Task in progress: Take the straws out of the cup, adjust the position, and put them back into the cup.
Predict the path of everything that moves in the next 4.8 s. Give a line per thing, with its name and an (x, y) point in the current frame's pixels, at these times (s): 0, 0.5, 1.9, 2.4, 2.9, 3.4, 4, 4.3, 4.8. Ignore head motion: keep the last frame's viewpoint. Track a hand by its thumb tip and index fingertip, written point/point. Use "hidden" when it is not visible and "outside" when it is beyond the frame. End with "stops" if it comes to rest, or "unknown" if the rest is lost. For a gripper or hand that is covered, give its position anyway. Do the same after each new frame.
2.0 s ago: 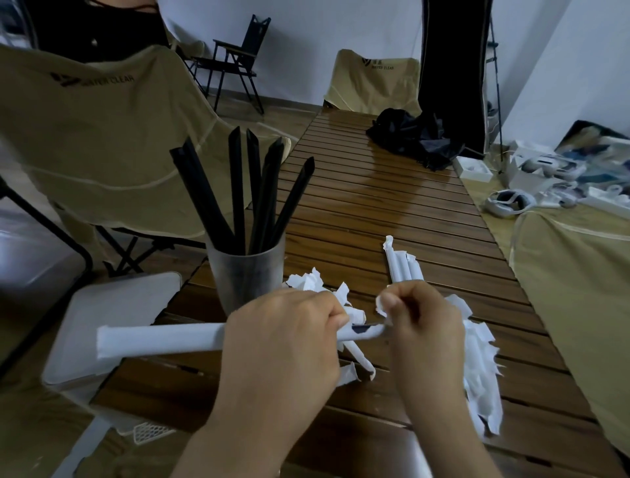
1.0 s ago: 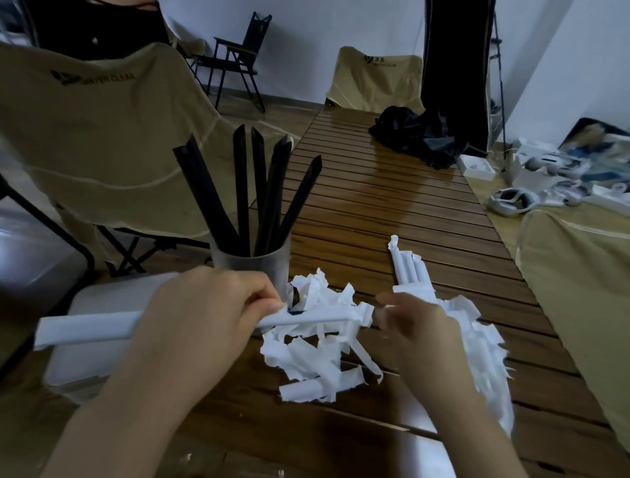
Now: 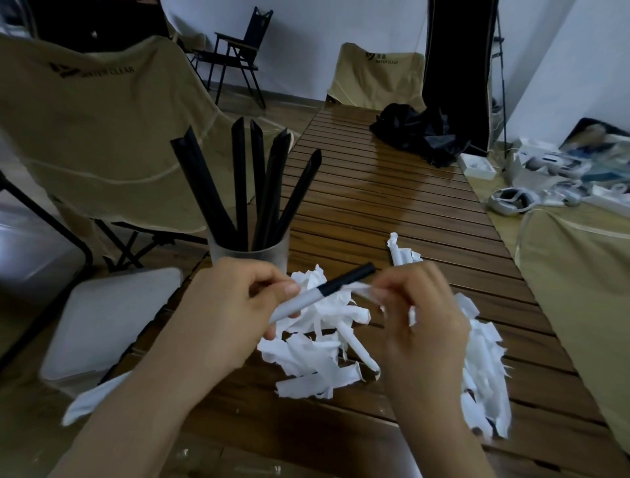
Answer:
black straw, initially paper-wrapped: (234, 333) (203, 336) (311, 329) (313, 330) (311, 333) (316, 319) (270, 320) (261, 331) (280, 326)
white paper straw wrapper: (106, 392) (93, 348) (209, 300) (195, 317) (182, 335) (187, 308) (147, 288) (135, 292) (156, 296)
left hand: (291, 276)/(298, 288) (292, 300)/(292, 309) (317, 357)/(318, 350) (328, 310)/(328, 314) (323, 302)/(323, 307) (332, 301)/(327, 307) (294, 300)/(295, 305) (284, 311)/(282, 316) (301, 299)/(299, 303)
right hand: (388, 287)/(375, 290) (327, 318)/(319, 289) (341, 325)/(333, 331) (340, 310)/(329, 322) (341, 312)/(328, 323) (347, 308)/(333, 314) (425, 295)/(412, 291) (362, 314)/(344, 307) (326, 327)/(321, 333)

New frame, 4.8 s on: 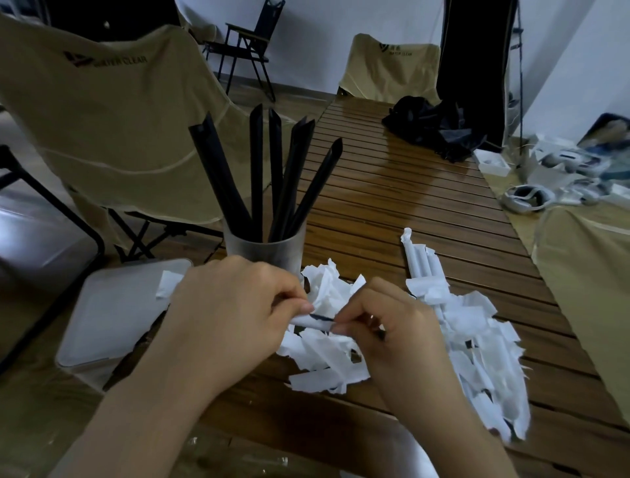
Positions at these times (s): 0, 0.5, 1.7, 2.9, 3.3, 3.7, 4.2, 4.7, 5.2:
black straw, initially paper-wrapped: (295, 319) (298, 310) (337, 318) (338, 332) (345, 323) (351, 331) (362, 336) (363, 329) (391, 341)
white paper straw wrapper: (172, 286) (299, 310) (310, 316) (313, 321) (325, 313) (339, 323) (321, 319) (339, 318) (335, 332)
left hand: (319, 293)/(315, 297) (302, 281)/(303, 295) (325, 310)/(317, 309) (323, 320)/(320, 312) (331, 322)/(320, 316) (334, 327)/(329, 330) (359, 320)/(353, 302) (355, 318)/(334, 330) (353, 321)/(346, 330)
right hand: (342, 322)/(338, 327) (356, 320)/(340, 325) (345, 328)/(341, 312) (359, 330)/(348, 334) (364, 315)/(361, 327) (371, 327)/(359, 328) (358, 322)/(359, 334) (375, 307)/(358, 313) (386, 301)/(378, 308)

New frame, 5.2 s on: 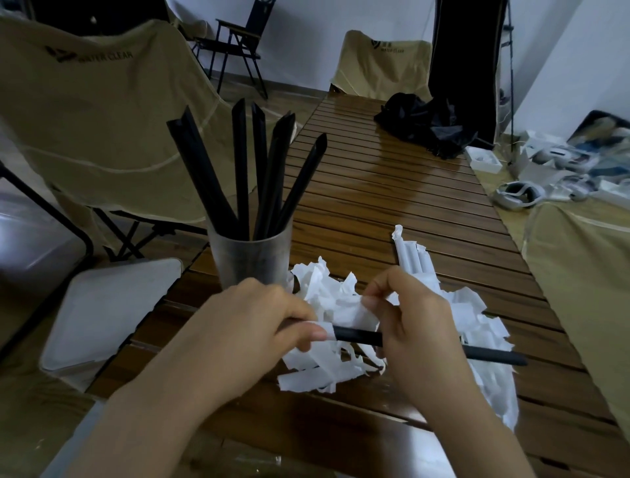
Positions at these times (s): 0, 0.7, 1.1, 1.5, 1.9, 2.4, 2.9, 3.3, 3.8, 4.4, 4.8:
black straw, initially paper-wrapped: (379, 339) (359, 337) (373, 325) (392, 315) (478, 217) (419, 190) (282, 191) stops
black straw, initially paper-wrapped: (411, 292) (411, 292) (411, 292) (411, 292) (411, 292) (411, 292) (411, 292) (411, 292) (435, 300) (478, 225) (467, 272)
white paper straw wrapper: (320, 330) (285, 320) (284, 316) (285, 316) (272, 369) (254, 377) stops
left hand: (339, 319)/(334, 328) (315, 329)/(314, 315) (312, 318)/(313, 311) (300, 308)/(301, 309) (303, 315)/(312, 285) (249, 293)/(215, 269) (242, 276)/(207, 236) (274, 310)/(254, 311) (313, 336)/(303, 336) (329, 320)/(331, 314) (388, 320)/(386, 276)
right hand: (374, 298)/(366, 305) (360, 306)/(358, 281) (344, 327)/(333, 322) (376, 324)/(364, 315) (454, 229)/(463, 226) (384, 224)/(369, 210) (308, 274)/(327, 200) (414, 343)/(419, 318) (446, 310)/(457, 300) (538, 211)/(544, 223) outside

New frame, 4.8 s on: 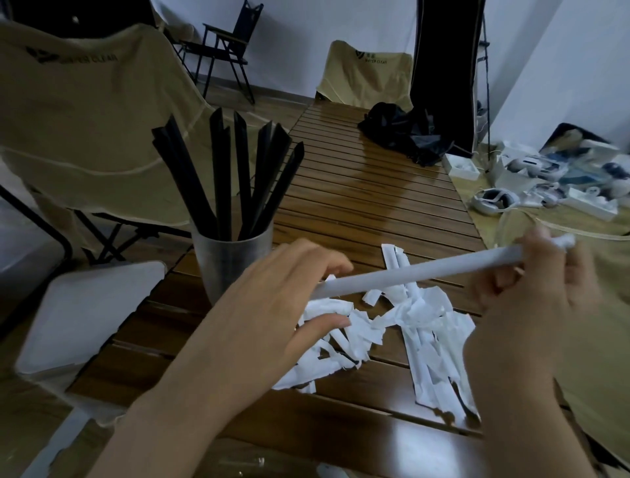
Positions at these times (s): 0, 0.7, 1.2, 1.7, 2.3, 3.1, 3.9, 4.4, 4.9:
black straw, initially paper-wrapped: (433, 270) (219, 325) (231, 328) (172, 334) (168, 319) (212, 308) (180, 303) (216, 317) (246, 304)
left hand: (356, 312)/(356, 273) (322, 282)/(331, 291) (309, 270)/(324, 314) (278, 274)/(277, 302) (291, 305)/(280, 306) (307, 308)/(302, 317) (290, 309)/(285, 295) (305, 325)/(306, 290) (281, 299)/(282, 301)
right hand: outside (352, 281)/(346, 279) (356, 262)/(345, 268) (337, 304)/(324, 311) (321, 295)/(313, 271) (319, 307)/(311, 321) (361, 302)/(345, 312) (310, 320)/(294, 315) (309, 320)/(298, 289)

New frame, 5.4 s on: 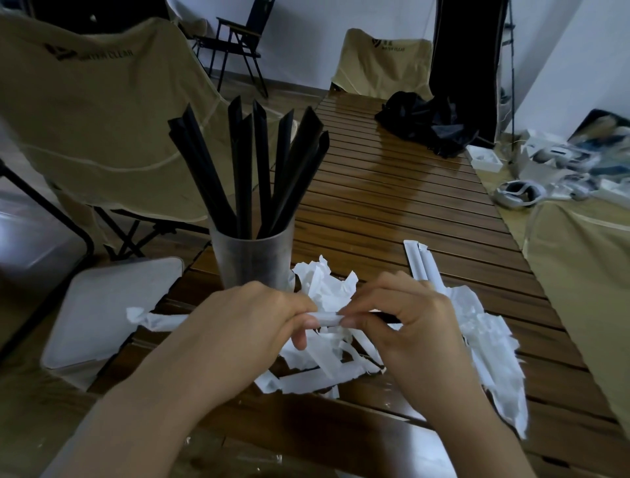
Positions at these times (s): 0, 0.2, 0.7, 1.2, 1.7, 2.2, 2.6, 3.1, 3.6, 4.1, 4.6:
black straw, initially paper-wrapped: (285, 319) (288, 319) (293, 325) (282, 310) (282, 312) (253, 319) (290, 324) (311, 318) (315, 316) (332, 309) (309, 292)
left hand: (324, 305)/(323, 319) (326, 293)/(331, 313) (319, 292)/(324, 335) (318, 296)/(323, 294) (324, 303)/(321, 298) (307, 294)/(302, 295) (327, 307)/(325, 317) (332, 307)/(344, 304) (326, 287)/(310, 334) (340, 291)/(339, 331) (340, 286)/(329, 276)
right hand: (347, 310)/(339, 317) (364, 294)/(353, 307) (375, 286)/(352, 296) (357, 301)/(344, 304) (363, 311)/(354, 313) (370, 309)/(377, 265) (338, 328)/(328, 304) (349, 311)/(346, 319) (370, 295)/(355, 314) (381, 290)/(360, 303) (366, 284)/(358, 295)

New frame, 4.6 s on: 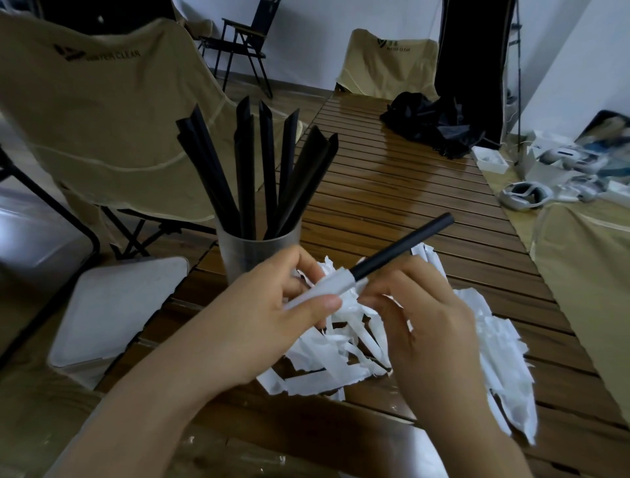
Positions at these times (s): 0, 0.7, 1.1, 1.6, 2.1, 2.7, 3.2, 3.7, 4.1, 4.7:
black straw, initially paper-wrapped: (317, 294) (292, 313) (324, 315) (335, 313) (338, 314) (354, 321) (358, 335) (334, 326) (330, 318) (353, 334)
left hand: (348, 288)/(336, 278) (322, 303)/(316, 293) (333, 301)/(323, 297) (343, 296)/(338, 301) (353, 289)/(342, 296) (383, 298)/(371, 301) (358, 323)/(335, 314) (336, 308)/(322, 302) (334, 308)/(337, 292) (345, 322)/(346, 307)
right hand: (374, 286)/(366, 297) (373, 297)/(380, 281) (350, 319)/(350, 313) (376, 297)/(363, 313) (362, 299)/(350, 310) (374, 298)/(367, 311) (384, 293)/(373, 298) (386, 302)/(375, 274) (344, 320)/(330, 311) (352, 314)/(340, 325)

